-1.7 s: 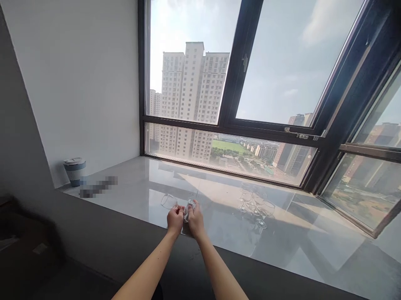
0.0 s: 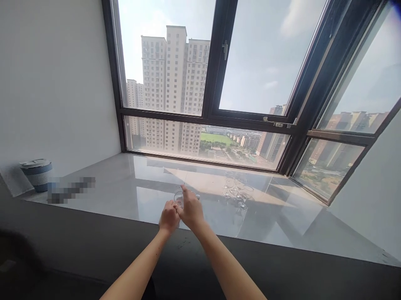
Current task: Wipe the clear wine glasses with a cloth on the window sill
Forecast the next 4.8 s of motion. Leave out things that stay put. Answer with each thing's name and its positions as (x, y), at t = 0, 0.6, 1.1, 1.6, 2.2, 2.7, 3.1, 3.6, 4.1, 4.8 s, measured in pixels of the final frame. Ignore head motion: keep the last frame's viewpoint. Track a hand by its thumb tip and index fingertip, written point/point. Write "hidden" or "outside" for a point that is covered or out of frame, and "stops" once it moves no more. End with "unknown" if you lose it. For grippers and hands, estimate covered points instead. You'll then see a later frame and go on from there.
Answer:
light grey cloth: (186, 203) (189, 203) (188, 203) (188, 203) (190, 203) (222, 224) (242, 223) stops
clear wine glass: (180, 200) (229, 189) (230, 187) (229, 187) (231, 186) hidden hidden hidden hidden hidden
clear wine glass: hidden hidden hidden hidden hidden hidden (230, 190) (232, 191) (221, 188) (168, 174)
left hand: (178, 208)/(181, 205) (184, 207)/(181, 201) (184, 207)/(181, 203) (184, 207)/(181, 204) (187, 212)/(186, 202) (215, 228)/(222, 223) (226, 200)/(224, 193) (233, 200)/(228, 196) (221, 198)/(219, 200) (170, 181)/(168, 183)
right hand: (177, 205)/(182, 186) (226, 188)/(231, 177) (231, 188)/(234, 179) (232, 188)/(233, 181) (223, 194)/(223, 184) (224, 217)/(223, 202) (251, 225)/(246, 210) (243, 219)/(249, 210) stops

